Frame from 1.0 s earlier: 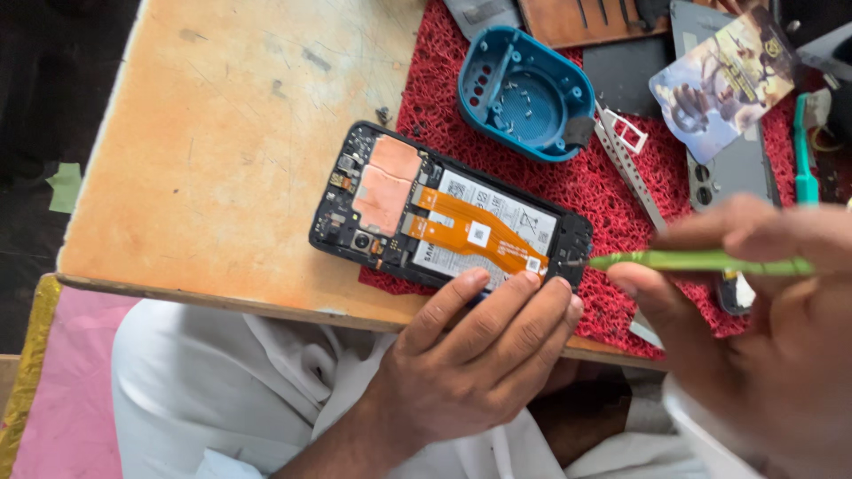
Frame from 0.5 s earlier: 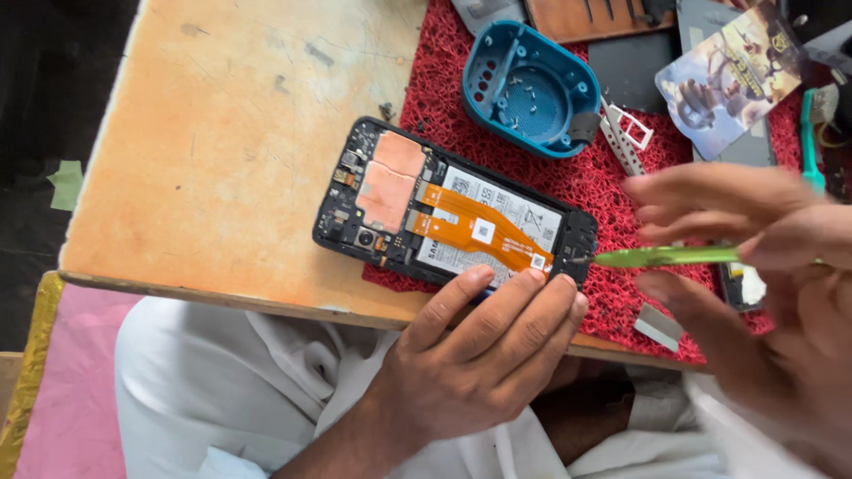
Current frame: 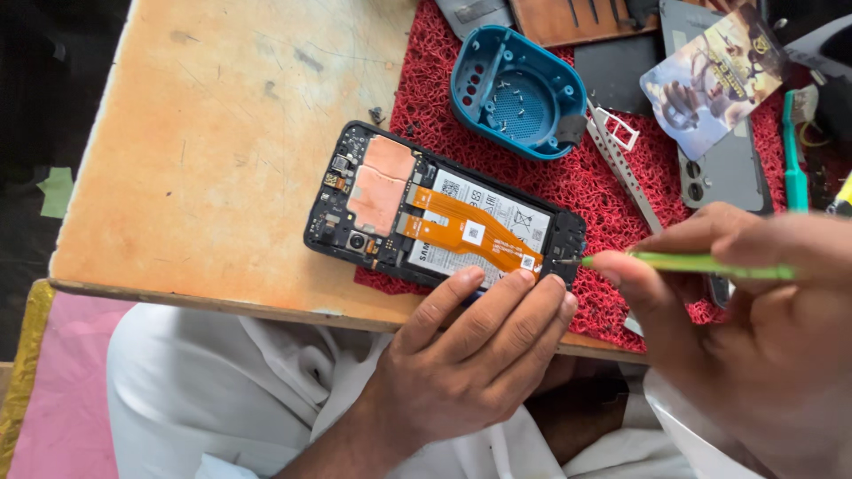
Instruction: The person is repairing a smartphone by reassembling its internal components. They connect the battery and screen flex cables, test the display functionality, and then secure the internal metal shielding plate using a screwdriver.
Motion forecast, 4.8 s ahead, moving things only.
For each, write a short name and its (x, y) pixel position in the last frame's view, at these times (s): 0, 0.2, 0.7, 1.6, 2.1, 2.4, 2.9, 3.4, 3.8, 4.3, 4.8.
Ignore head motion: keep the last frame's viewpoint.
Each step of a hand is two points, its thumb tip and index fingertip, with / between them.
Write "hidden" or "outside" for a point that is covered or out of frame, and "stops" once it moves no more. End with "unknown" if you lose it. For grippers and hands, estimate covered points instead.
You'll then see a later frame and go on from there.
green precision screwdriver: (682, 263) (674, 258) (660, 265) (681, 263) (670, 271) (695, 261) (689, 267) (678, 274) (705, 275) (676, 262) (682, 255)
right hand: (615, 272)/(701, 233) (638, 275)/(676, 270) (641, 272)/(667, 252) (614, 275)/(698, 229) (621, 282)/(713, 237) (648, 267)/(738, 215) (657, 281)/(704, 253) (645, 269)/(729, 227) (677, 288)/(716, 309) (641, 275)/(720, 293) (679, 283)/(693, 255)

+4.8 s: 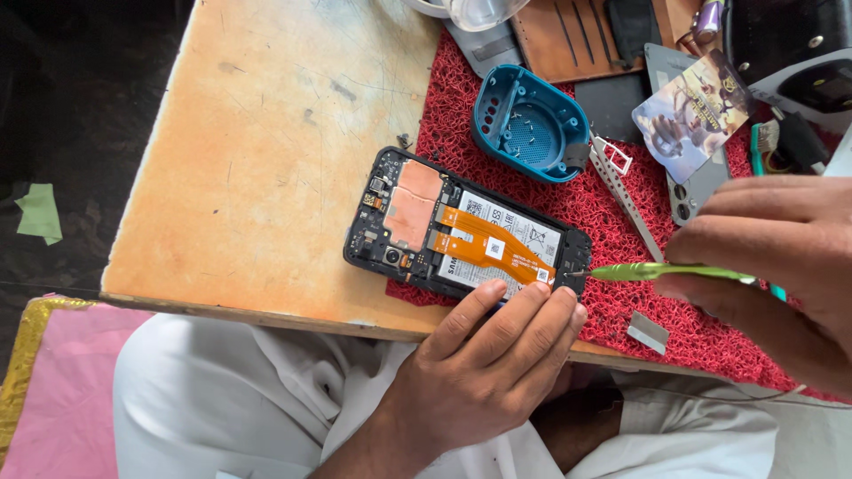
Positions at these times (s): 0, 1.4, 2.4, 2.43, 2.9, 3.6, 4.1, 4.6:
green precision screwdriver: (666, 271) (690, 265) (684, 269) (684, 269) (712, 281) (699, 322) (640, 336) (675, 319)
left hand: (559, 353)/(571, 307) (553, 352)/(572, 301) (558, 355)/(570, 307) (560, 356)/(570, 310) (554, 322)/(554, 251) (520, 311)/(517, 311) (536, 346)/(536, 309) (585, 342)/(570, 328)
right hand: (664, 296)/(674, 272) (663, 293)/(686, 242) (667, 303)/(692, 236) (671, 298)/(692, 238) (726, 292)/(740, 257) (709, 327)/(726, 314) (643, 342)/(659, 326) (690, 320)/(706, 315)

